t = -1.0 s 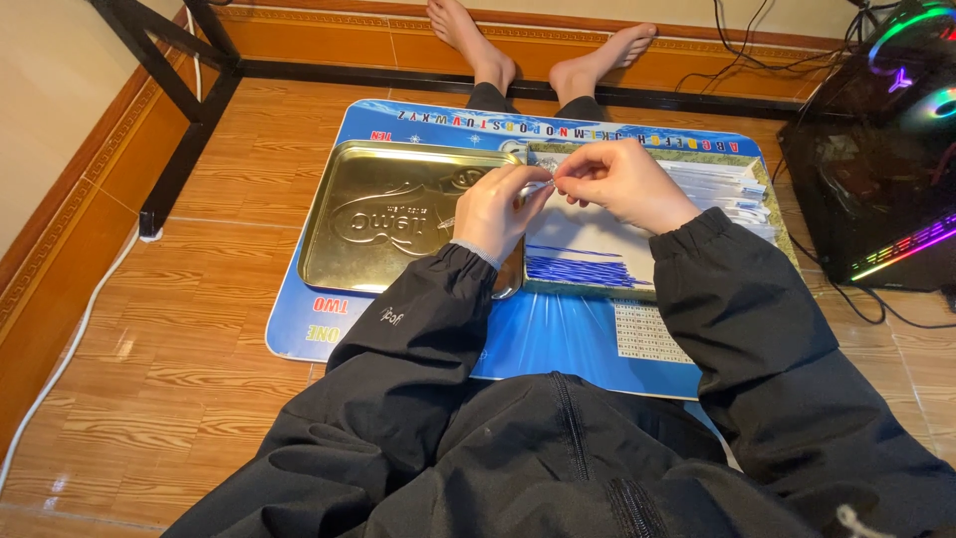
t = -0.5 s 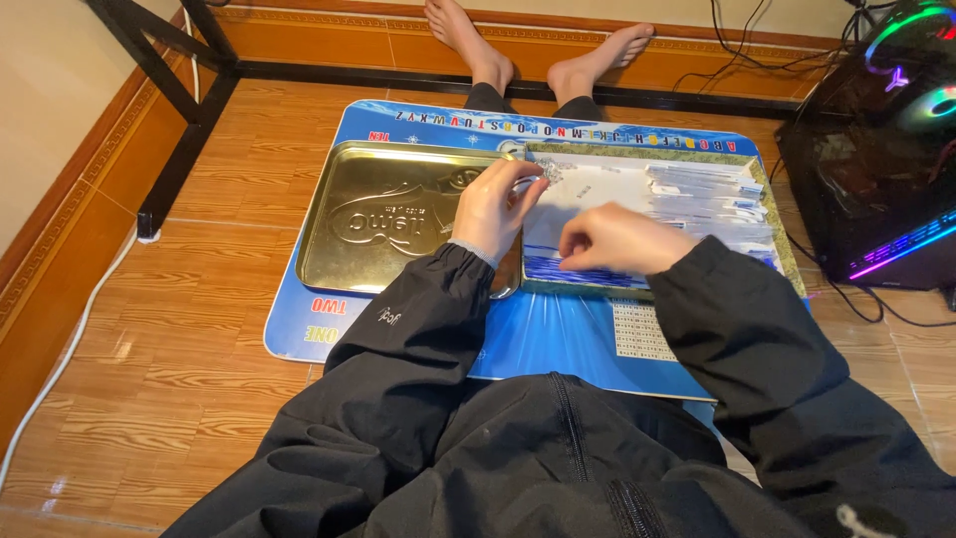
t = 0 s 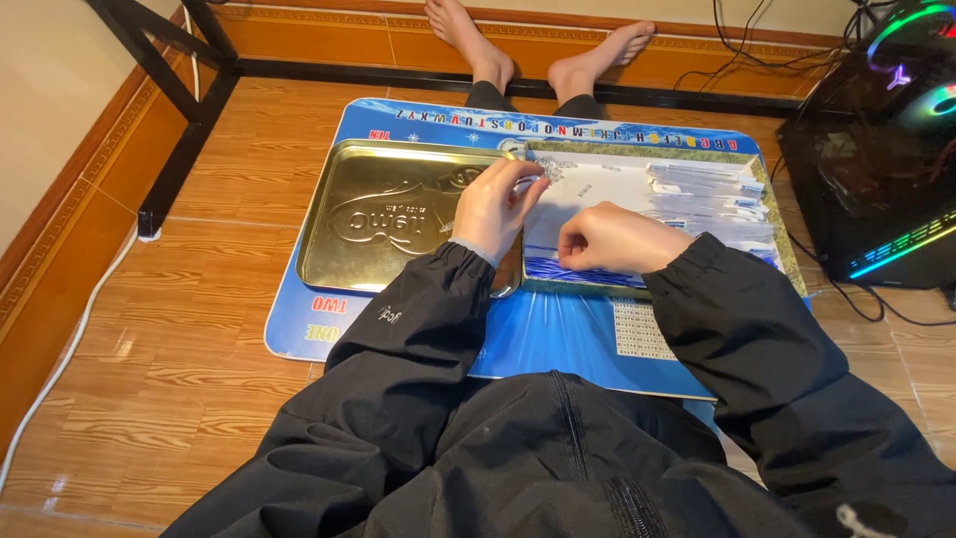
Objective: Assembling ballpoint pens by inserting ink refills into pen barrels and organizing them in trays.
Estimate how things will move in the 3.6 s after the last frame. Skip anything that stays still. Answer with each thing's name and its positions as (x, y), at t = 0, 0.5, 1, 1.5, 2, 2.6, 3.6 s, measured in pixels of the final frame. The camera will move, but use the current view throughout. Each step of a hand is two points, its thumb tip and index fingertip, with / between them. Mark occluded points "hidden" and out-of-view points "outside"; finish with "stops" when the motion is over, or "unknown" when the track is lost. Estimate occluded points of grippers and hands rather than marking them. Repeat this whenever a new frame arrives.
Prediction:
blue ink refill: (583, 262) (593, 202) (593, 191) (576, 191) (582, 196) (583, 194) (587, 159)
left hand: (546, 183)/(542, 174) (543, 181)/(542, 173) (549, 182)/(549, 175) (555, 184)/(553, 179) (562, 196)/(559, 190) (559, 194)/(558, 188) (555, 188)/(553, 180)
right hand: (564, 264)/(574, 264) (589, 214)/(584, 202) (591, 182)/(571, 134) (586, 189)/(562, 176) (593, 186)/(578, 179) (597, 179)/(585, 171) (603, 139)/(594, 139)

